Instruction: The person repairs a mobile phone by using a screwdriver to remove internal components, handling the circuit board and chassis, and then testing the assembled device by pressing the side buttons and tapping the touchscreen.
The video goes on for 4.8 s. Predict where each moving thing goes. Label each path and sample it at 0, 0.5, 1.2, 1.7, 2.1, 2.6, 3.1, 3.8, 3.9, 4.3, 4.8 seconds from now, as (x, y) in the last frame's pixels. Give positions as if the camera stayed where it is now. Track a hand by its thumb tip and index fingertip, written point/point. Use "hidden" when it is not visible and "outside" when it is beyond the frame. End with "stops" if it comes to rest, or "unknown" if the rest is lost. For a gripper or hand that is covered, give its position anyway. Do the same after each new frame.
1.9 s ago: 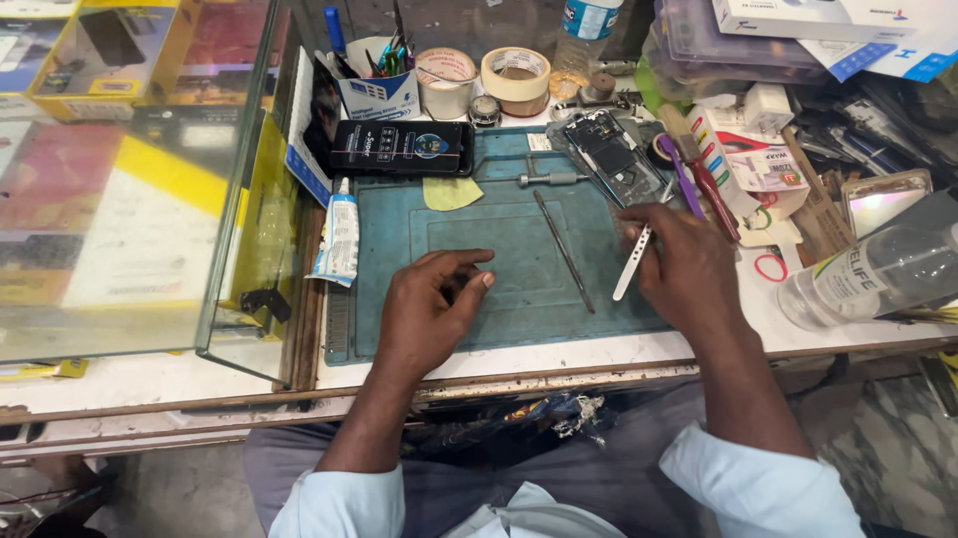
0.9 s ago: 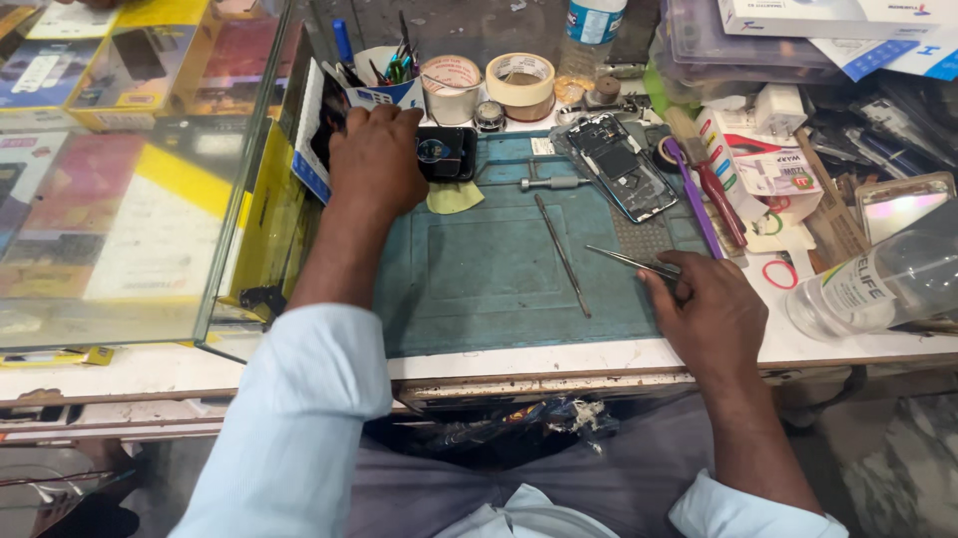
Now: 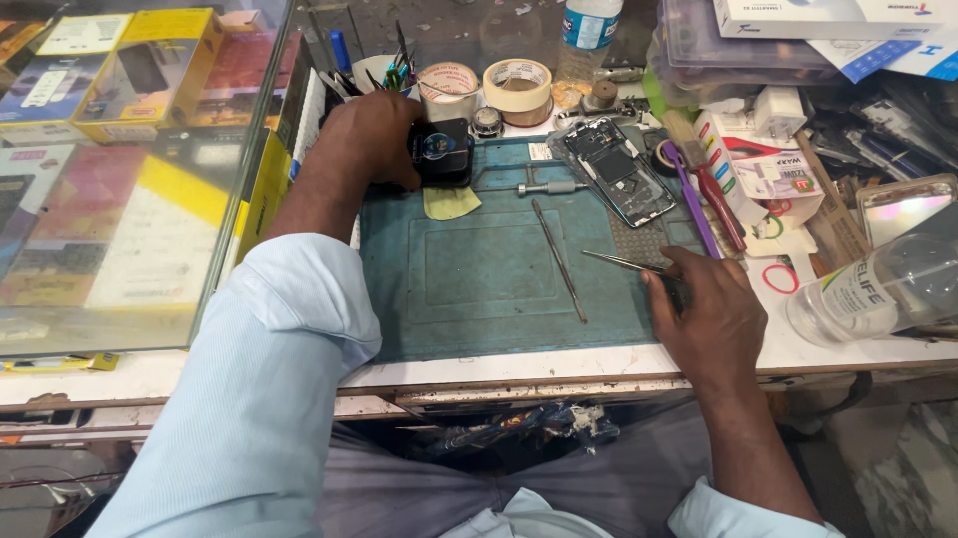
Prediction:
smartphone with exposed back and rubber band: (415, 146) (487, 169) (482, 242) (486, 248) (487, 240) (491, 221) (488, 233) (519, 240) stops
left hand: (411, 185)/(418, 131) (502, 184)/(494, 161) (465, 235)/(505, 213) (480, 240)/(511, 235) (493, 249)/(505, 209) (507, 255)/(511, 194) (490, 254)/(517, 213) (537, 278)/(524, 199) (540, 278)/(526, 199) (544, 283)/(524, 197) (545, 284)/(529, 200)
right hand: (648, 275)/(667, 250) (651, 277)/(679, 237) (521, 301)/(544, 216) (478, 304)/(495, 192) (478, 303)/(512, 200) (498, 275)/(503, 216) (488, 261)/(505, 185) (547, 246)/(543, 221) (548, 247)/(545, 220) stops

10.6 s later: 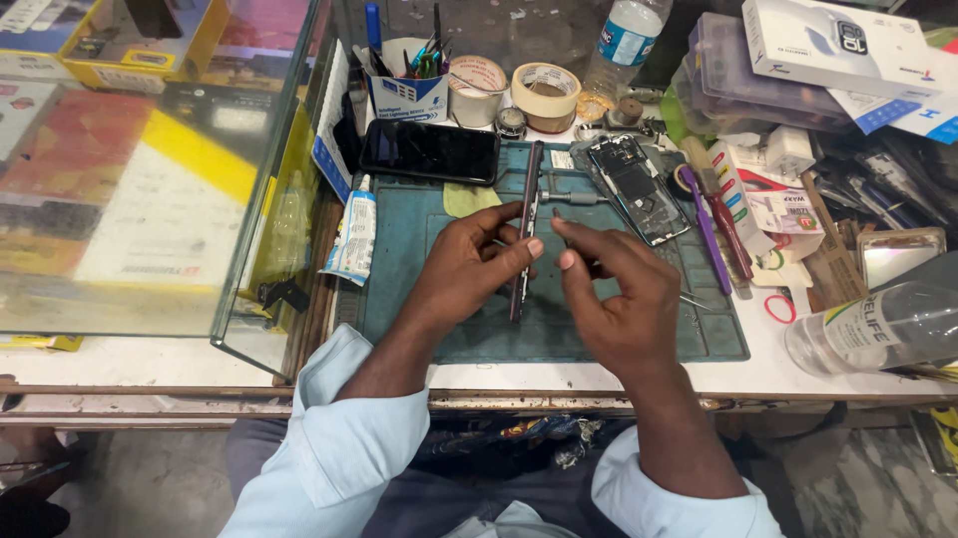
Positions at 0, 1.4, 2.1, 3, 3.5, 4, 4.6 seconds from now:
smartphone with exposed back and rubber band: (527, 230) (507, 221) (506, 220) (508, 219) (506, 274) (477, 265) (478, 270)
left hand: (536, 247)/(531, 208) (497, 233)/(533, 203) (472, 240)/(526, 217) (511, 235)/(520, 197) (484, 288)/(526, 255) (438, 252)/(504, 243) (446, 253)/(514, 254)
right hand: (566, 254)/(560, 222) (476, 331)/(517, 267) (475, 327)/(518, 267) (496, 316)/(522, 258) (482, 397)/(526, 320) (512, 402)/(508, 314) (486, 376)/(514, 264)

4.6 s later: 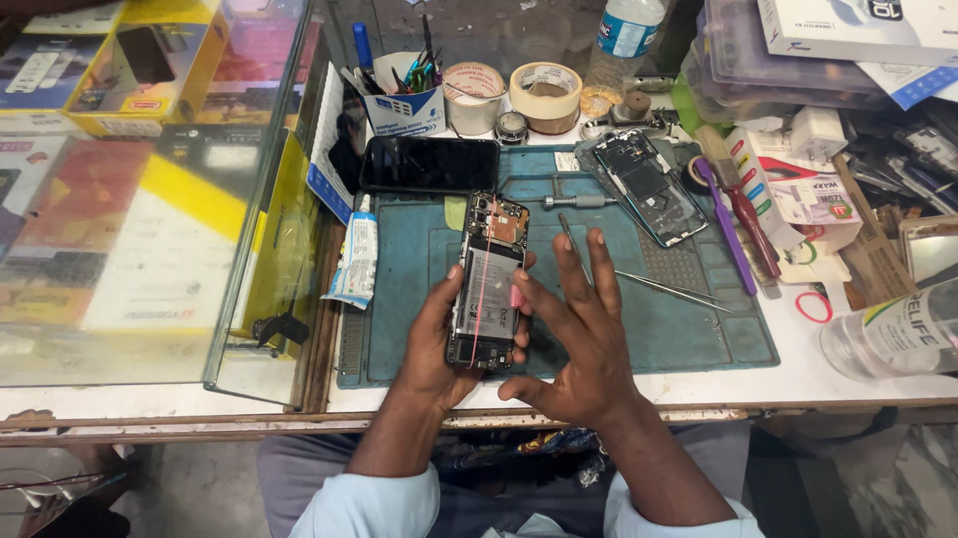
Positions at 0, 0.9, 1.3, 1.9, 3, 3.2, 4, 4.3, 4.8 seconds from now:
smartphone with exposed back and rubber band: (488, 281) (515, 289) (512, 288) (514, 255) (499, 262) (522, 270) stops
left hand: (454, 266)/(525, 262) (498, 283)/(537, 307) (489, 275)/(536, 297) (523, 277)/(494, 232) (424, 255)/(519, 231) (439, 264)/(533, 244) stops
right hand: (498, 393)/(522, 275) (540, 370)/(524, 263) (512, 373)/(540, 261) (542, 326)/(554, 270) (565, 318)/(561, 287) (536, 352)/(531, 320) (556, 337)/(543, 280) (563, 336)/(543, 282) (547, 339)/(531, 293)

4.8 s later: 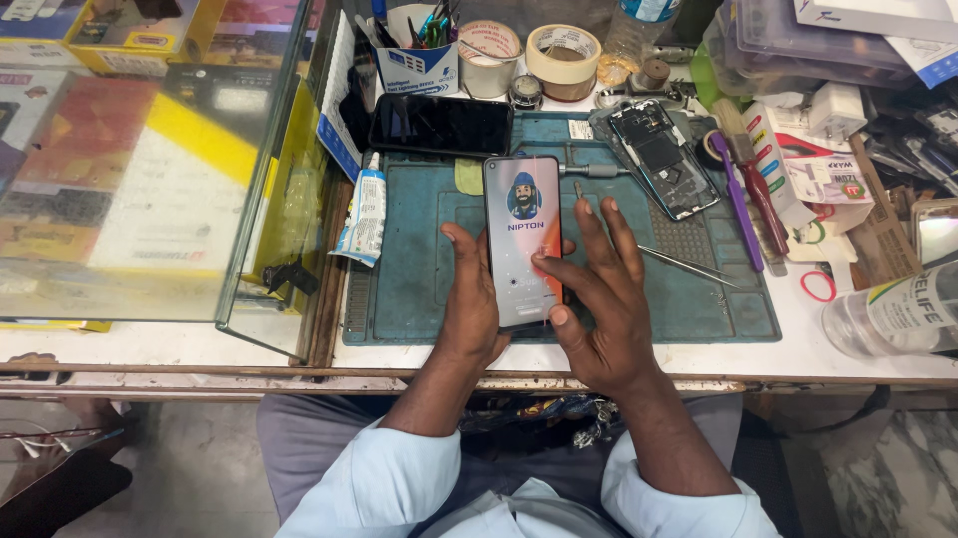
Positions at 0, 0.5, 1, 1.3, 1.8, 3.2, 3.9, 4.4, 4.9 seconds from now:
left hand: (444, 226)/(534, 215) (430, 220)/(533, 211) (444, 224)/(536, 218) (443, 222)/(534, 211) (437, 224)/(532, 211) (428, 215)/(541, 214) stops
right hand: (553, 306)/(538, 261) (563, 293)/(544, 252) (559, 293)/(541, 248) (543, 305)/(521, 261) (538, 322)/(512, 290) (581, 283)/(557, 246) (579, 294)/(554, 260) (577, 298)/(545, 265) (582, 295)/(553, 262)

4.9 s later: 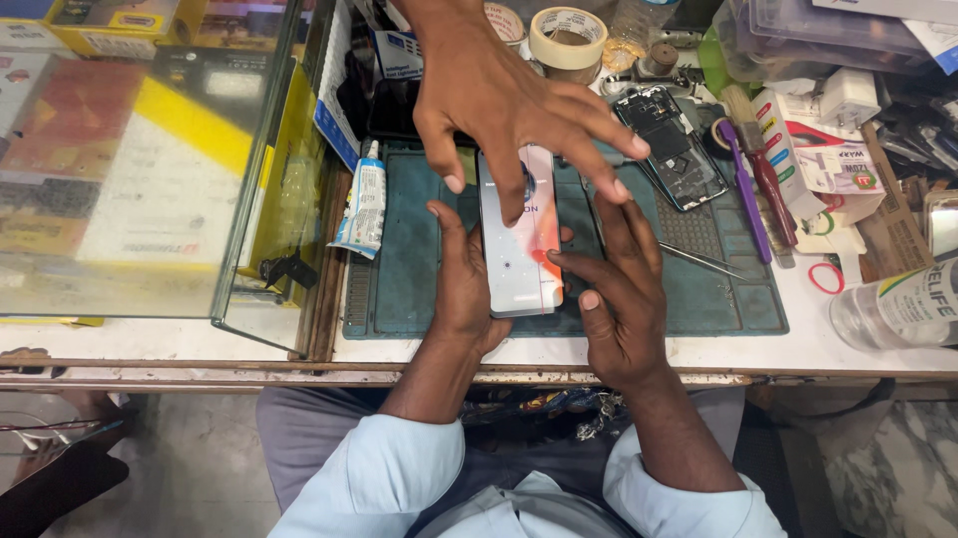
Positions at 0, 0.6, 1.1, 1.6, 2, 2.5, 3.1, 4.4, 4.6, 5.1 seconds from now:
left hand: (426, 205)/(539, 197) (426, 205)/(531, 195) (420, 206)/(543, 203) (421, 207)/(536, 205) (423, 210)/(523, 191) (421, 210)/(531, 205) (417, 207)/(541, 208) (433, 211)/(547, 210) (445, 215)/(553, 219) (454, 220)/(554, 229)
right hand: (587, 288)/(556, 253) (584, 287)/(553, 252) (591, 276)/(561, 246) (595, 277)/(563, 240) (598, 272)/(576, 233) (597, 272)/(570, 244) (601, 270)/(569, 241) (594, 276)/(569, 242) (590, 280)/(569, 242) unknown

